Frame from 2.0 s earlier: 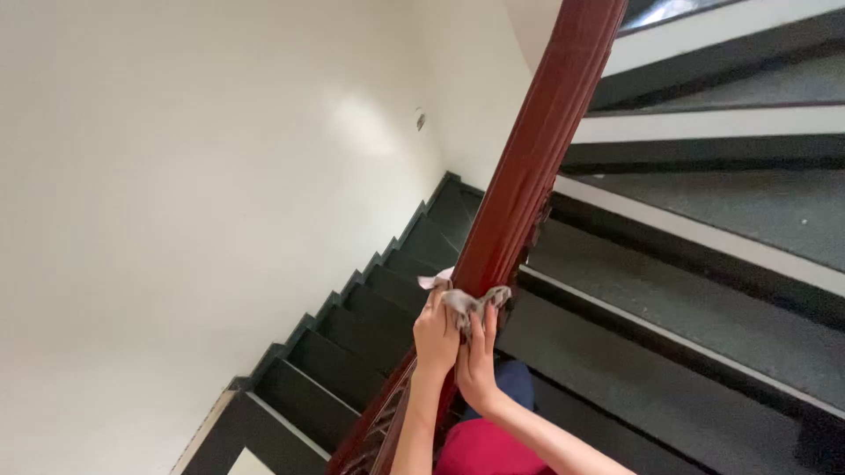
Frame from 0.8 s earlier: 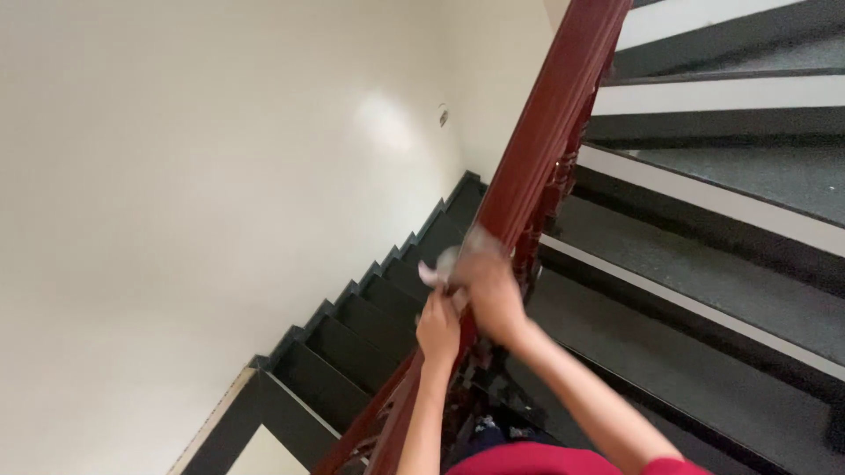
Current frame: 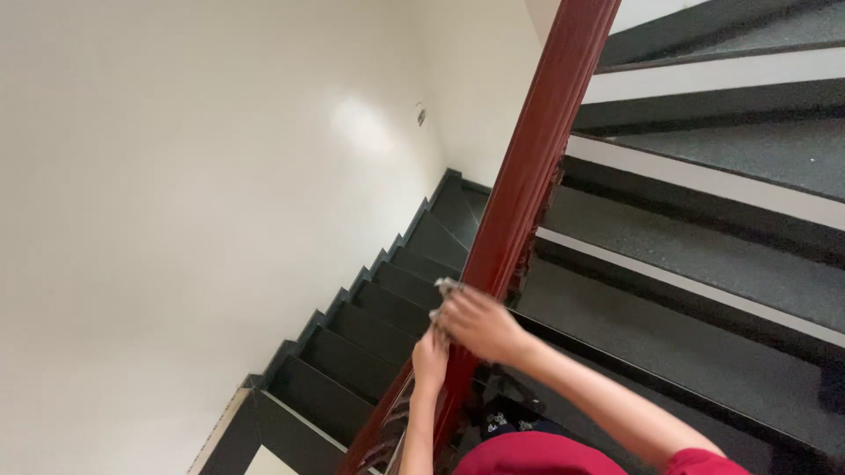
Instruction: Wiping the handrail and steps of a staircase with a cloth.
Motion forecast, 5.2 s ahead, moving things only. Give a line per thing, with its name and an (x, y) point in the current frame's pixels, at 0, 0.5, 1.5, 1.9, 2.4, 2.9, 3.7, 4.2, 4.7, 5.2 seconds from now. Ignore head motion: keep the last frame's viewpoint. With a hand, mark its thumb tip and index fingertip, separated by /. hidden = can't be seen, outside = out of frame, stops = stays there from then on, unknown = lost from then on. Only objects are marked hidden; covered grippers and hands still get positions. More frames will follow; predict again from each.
pale pink cloth: (438, 323) (445, 304) (457, 290) (418, 357) (433, 320) (447, 271) (443, 290) (436, 312) (421, 382) (413, 351)
gray cloth: (448, 292) (491, 285) (486, 223) (435, 337) (449, 263) (462, 223) (506, 206) (509, 261) (471, 365) (427, 327)
left hand: (439, 326)/(439, 317) (462, 324)/(455, 304) (463, 300)/(455, 284) (437, 380)/(427, 358) (446, 341)/(429, 319) (455, 289)/(454, 281) (458, 305)/(446, 290) (441, 318)/(422, 299) (423, 394)/(415, 380) (419, 375)/(418, 360)
right hand: (455, 326)/(444, 311) (489, 311)/(512, 279) (488, 255)/(481, 226) (444, 374)/(426, 356) (454, 293)/(453, 283) (460, 249)/(462, 236) (503, 245)/(509, 213) (500, 286)/(513, 255) (470, 402)/(472, 368) (418, 364)/(413, 341)

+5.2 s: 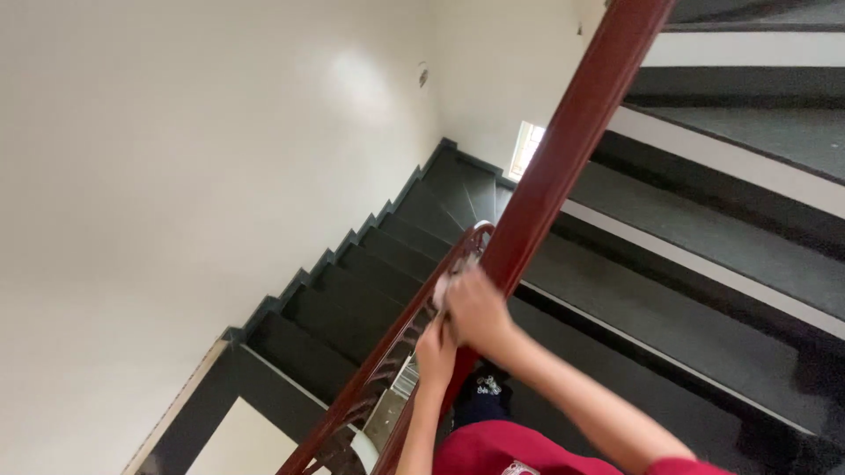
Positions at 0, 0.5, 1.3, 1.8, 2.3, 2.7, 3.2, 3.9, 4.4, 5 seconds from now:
pale pink cloth: (441, 298) (469, 269) (450, 329) (453, 328) (428, 384) (402, 360) (425, 358) (434, 354) (426, 364) (407, 409)
gray cloth: (465, 270) (494, 218) (513, 291) (533, 275) (479, 341) (420, 362) (455, 299) (491, 298) (475, 349) (454, 370)
left hand: (446, 322)/(445, 308) (469, 282)/(472, 275) (456, 345)/(451, 331) (454, 337)/(452, 320) (423, 388)/(428, 367) (412, 387)/(407, 360) (422, 367)/(413, 354) (441, 370)/(434, 356) (424, 370)/(423, 362) (403, 411)/(407, 401)
right hand: (453, 308)/(450, 284) (485, 239)/(489, 227) (497, 319)/(517, 298) (518, 302)/(536, 275) (473, 369)/(481, 342) (415, 391)/(393, 374) (444, 317)/(448, 304) (475, 326)/(493, 307) (460, 360)/(479, 332) (444, 400)/(462, 378)

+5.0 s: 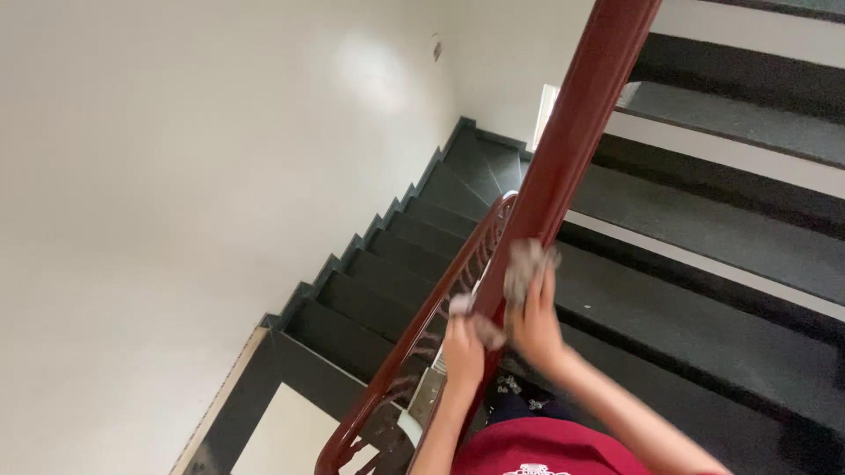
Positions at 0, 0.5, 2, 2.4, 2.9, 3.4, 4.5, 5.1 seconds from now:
pale pink cloth: (474, 319) (450, 332) (459, 314) (475, 240) (481, 246) (432, 332) (467, 270) (479, 253)
gray cloth: (526, 268) (455, 295) (513, 302) (561, 205) (515, 200) (444, 306) (518, 211) (544, 228)
left hand: (470, 321)/(472, 313) (449, 350)/(450, 347) (477, 332)/(464, 312) (493, 275)/(485, 258) (487, 265)/(479, 243) (451, 344)/(439, 328) (481, 299)/(474, 285) (491, 277)/(484, 265)
right hand: (516, 305)/(537, 273) (470, 330)/(459, 314) (503, 332)/(522, 296) (536, 240)/(557, 211) (508, 234)/(509, 201) (444, 336)/(442, 317) (520, 244)/(517, 212) (520, 266)/(543, 236)

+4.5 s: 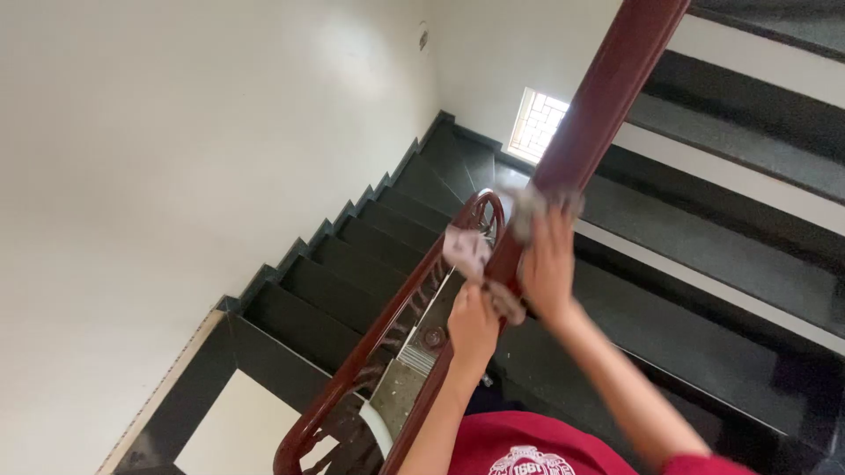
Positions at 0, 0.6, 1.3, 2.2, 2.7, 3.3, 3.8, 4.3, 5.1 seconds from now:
pale pink cloth: (474, 264) (488, 247) (457, 321) (396, 420) (404, 378) (415, 364) (428, 362) (414, 410) (400, 404)
gray cloth: (539, 207) (559, 227) (532, 293) (414, 421) (421, 367) (485, 369) (509, 318) (452, 362) (422, 366)
left hand: (487, 294)/(480, 280) (499, 273)/(492, 260) (462, 344)/(457, 331) (403, 438)/(401, 422) (412, 403)/(412, 383) (430, 404)/(427, 384) (435, 387)/(433, 370) (412, 420)/(412, 395) (404, 427)/(404, 420)
right hand: (535, 241)/(539, 209) (530, 264)/(558, 235) (507, 324)/(525, 296) (416, 454)/(410, 436) (419, 420)/(416, 378) (457, 393)/(480, 375) (488, 343)/(509, 321) (451, 392)/(455, 368) (411, 389)/(417, 375)

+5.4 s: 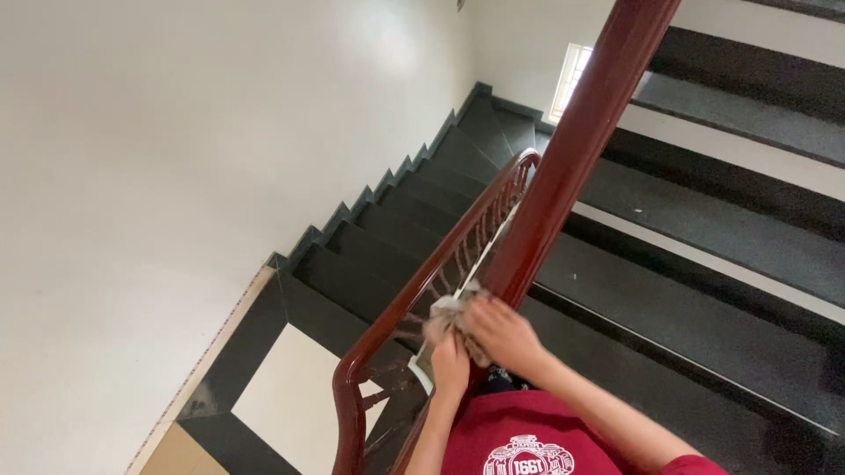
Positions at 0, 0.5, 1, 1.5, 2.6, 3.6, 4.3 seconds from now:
pale pink cloth: (442, 329) (471, 287) (492, 239) (498, 242) (436, 376) (448, 329) (432, 359)
gray cloth: (459, 303) (532, 289) (559, 237) (562, 224) (438, 363) (498, 347) (461, 410)
left hand: (458, 334)/(460, 327) (471, 319)/(471, 308) (494, 266)/(495, 263) (497, 261)/(496, 265) (439, 386)/(441, 370) (448, 362)/(451, 345) (428, 391)/(443, 391)
right hand: (482, 335)/(470, 312) (506, 325)/(530, 300) (537, 268)/(558, 241) (525, 262)/(554, 234) (442, 381)/(431, 365) (465, 376)/(498, 351) (448, 439)/(462, 414)

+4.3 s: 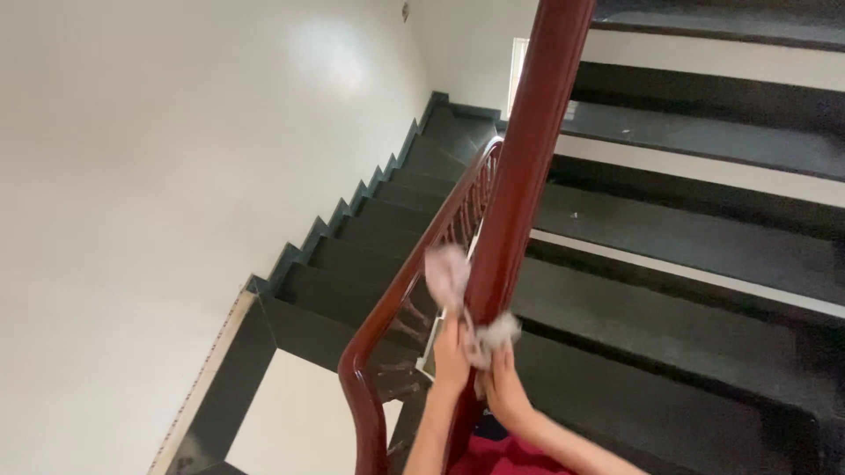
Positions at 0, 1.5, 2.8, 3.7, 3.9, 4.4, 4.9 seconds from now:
pale pink cloth: (450, 286) (453, 316) (455, 337) (443, 327) (423, 395) (425, 349) (431, 359)
gray cloth: (495, 335) (453, 265) (501, 320) (497, 327) (458, 428) (453, 377) (446, 331)
left hand: (453, 322)/(469, 322) (455, 330)/(457, 315) (453, 346)/(456, 340) (453, 356)/(454, 340) (431, 422)/(433, 412) (439, 391)/(441, 385) (437, 382)/(443, 377)
right hand: (486, 372)/(497, 338) (482, 297)/(473, 270) (492, 345)/(500, 318) (470, 356)/(496, 329) (465, 441)/(465, 419) (462, 407)/(449, 385) (434, 351)/(440, 343)

